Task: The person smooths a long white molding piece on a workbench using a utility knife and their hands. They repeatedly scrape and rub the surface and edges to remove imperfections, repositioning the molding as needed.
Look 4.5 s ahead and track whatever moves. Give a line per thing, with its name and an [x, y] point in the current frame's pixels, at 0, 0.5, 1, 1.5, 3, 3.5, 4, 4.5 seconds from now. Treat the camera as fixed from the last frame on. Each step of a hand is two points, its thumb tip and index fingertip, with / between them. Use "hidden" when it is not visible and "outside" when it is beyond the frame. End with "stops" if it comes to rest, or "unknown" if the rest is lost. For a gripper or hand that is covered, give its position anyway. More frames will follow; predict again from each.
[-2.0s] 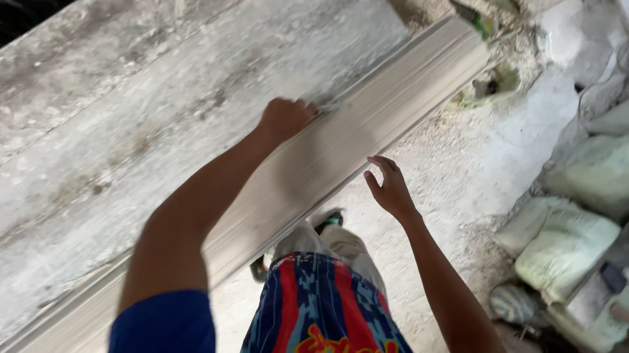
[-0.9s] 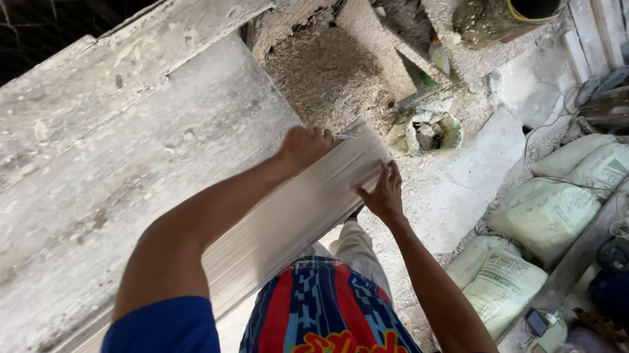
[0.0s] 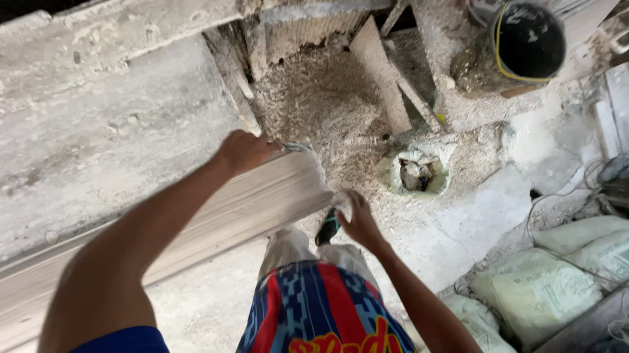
putty knife with purple handle: [287, 146] [347, 156] [364, 203] [349, 201] [336, 183] [359, 185] [335, 179] [354, 163]
left hand: [262, 152]/[277, 142] [347, 158]/[345, 149] [276, 182]/[273, 173] [257, 174]/[247, 161] [260, 181]/[252, 165] stops
right hand: [337, 213]/[346, 191] [361, 190]/[359, 171] [375, 217]/[367, 209] [354, 203]/[350, 195] [353, 195]/[349, 186] [359, 194]/[356, 188] [346, 182]/[343, 176] [351, 172]/[349, 168]

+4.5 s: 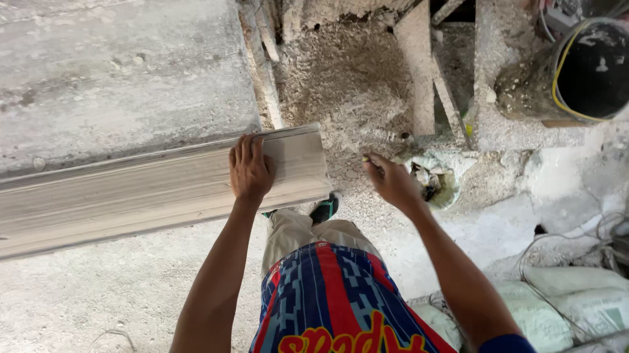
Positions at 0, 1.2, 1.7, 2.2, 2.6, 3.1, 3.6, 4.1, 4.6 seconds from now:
putty knife with purple handle: [366, 159] [365, 222] [350, 216] [372, 218] [363, 219] [351, 212] [360, 185] [349, 148] [321, 115]
left hand: [264, 153]/[260, 135] [263, 152]/[258, 134] [264, 147]/[256, 124] [266, 146]/[256, 123] [265, 147]/[256, 124] [266, 148]/[255, 125] [266, 148]/[256, 127] stops
right hand: [361, 168]/[360, 162] [365, 229]/[363, 221] [358, 226]/[358, 212] [360, 223]/[360, 211] [355, 221]/[354, 210] [359, 224]/[357, 212] [354, 194]/[352, 182] [353, 149]/[354, 138] [320, 125]/[321, 117]

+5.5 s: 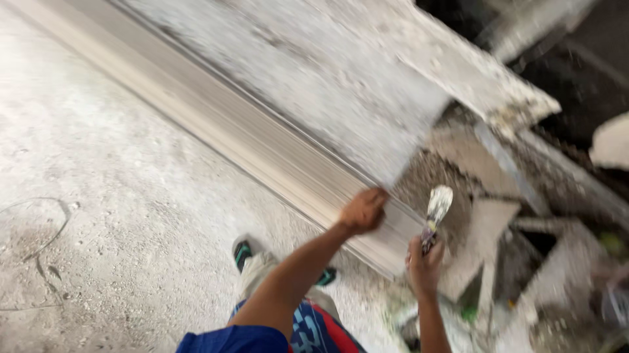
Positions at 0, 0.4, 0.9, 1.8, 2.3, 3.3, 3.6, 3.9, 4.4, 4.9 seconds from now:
putty knife with purple handle: [434, 220] [245, 184] [74, 198] outside outside outside outside outside outside outside
left hand: [386, 210]/[394, 194] [246, 197]/[254, 187] [85, 205]/[93, 204] outside outside outside outside outside outside outside
right hand: [416, 241]/[423, 240] [263, 225]/[265, 201] [179, 156]/[179, 149] outside outside outside outside outside outside outside

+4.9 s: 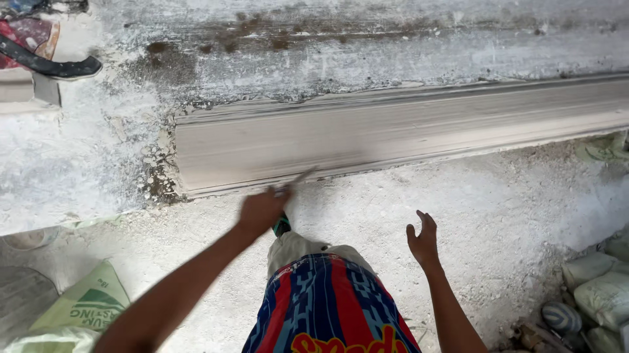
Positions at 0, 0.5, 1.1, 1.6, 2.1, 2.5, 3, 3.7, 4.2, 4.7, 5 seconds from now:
putty knife with purple handle: [293, 182] [373, 173] [492, 147] [552, 134] [611, 129] [589, 130] [603, 125] [615, 130] [621, 127] outside outside
left hand: [282, 200]/[289, 185] [368, 184]/[371, 176] [484, 159]/[481, 155] [543, 148]/[537, 146] [606, 141]/[599, 140] [585, 141]/[578, 138] [594, 138]/[593, 132] [612, 142]/[610, 137] [617, 141]/[617, 135] [628, 136]/[628, 131] outside
right hand: [404, 220]/[416, 202] [421, 243]/[429, 231] [476, 267]/[474, 260] [542, 235]/[540, 227] [599, 235]/[594, 229] [612, 214]/[604, 209] outside outside outside outside outside

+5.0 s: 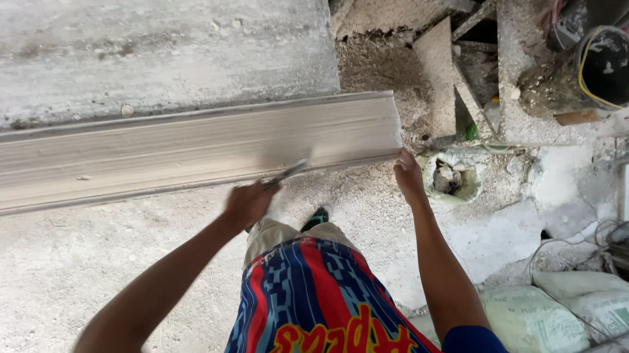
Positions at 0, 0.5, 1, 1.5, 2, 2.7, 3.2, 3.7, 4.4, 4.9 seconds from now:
putty knife with purple handle: [285, 175] [310, 171] [302, 175] [354, 167] [342, 168] [377, 161] [359, 171] [224, 231] outside outside
left hand: [274, 195]/[280, 186] [290, 187]/[297, 179] [310, 189]/[315, 180] [333, 184]/[337, 177] [345, 184]/[350, 178] [356, 179]/[361, 175] [350, 188]/[359, 178] [231, 249]/[222, 239] outside/[7, 341] outside
right hand: [395, 163]/[401, 142] [396, 161]/[400, 143] [393, 162]/[398, 146] [396, 169]/[399, 145] [394, 166]/[398, 145] [396, 163]/[398, 144] [410, 172]/[417, 160] [317, 208]/[325, 209] [54, 263]/[79, 262] outside

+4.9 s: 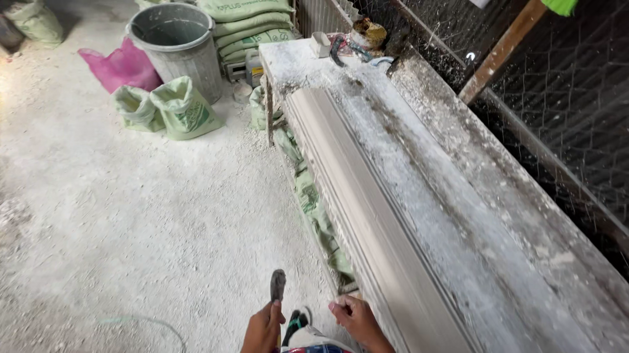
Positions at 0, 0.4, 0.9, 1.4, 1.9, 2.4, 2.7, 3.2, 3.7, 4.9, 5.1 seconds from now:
putty knife with purple handle: [276, 292] [312, 215] [312, 143] [350, 168] [340, 146] [346, 149] [348, 154] [325, 120] [335, 138] [340, 141] [365, 183]
long white plaster molding: [369, 221] [369, 221] [369, 221] [369, 221] [346, 178] [344, 188] [346, 183] [367, 195] stops
left hand: [277, 298]/[281, 316] [312, 209]/[315, 224] [314, 140]/[314, 147] [336, 149]/[341, 141] [330, 145]/[331, 146] [327, 159]/[329, 158] [337, 157]/[334, 158] [322, 122]/[321, 134] [330, 136]/[336, 138] [339, 127]/[346, 143] [364, 172]/[369, 183]
right hand: [332, 304]/[336, 312] [325, 232]/[332, 213] [323, 165]/[337, 161] [347, 172]/[353, 173] [340, 151]/[340, 143] [343, 153]/[344, 142] [343, 156]/[348, 149] [313, 129]/[324, 123] [351, 251]/[381, 284] [349, 241]/[373, 293] [352, 238]/[377, 290]

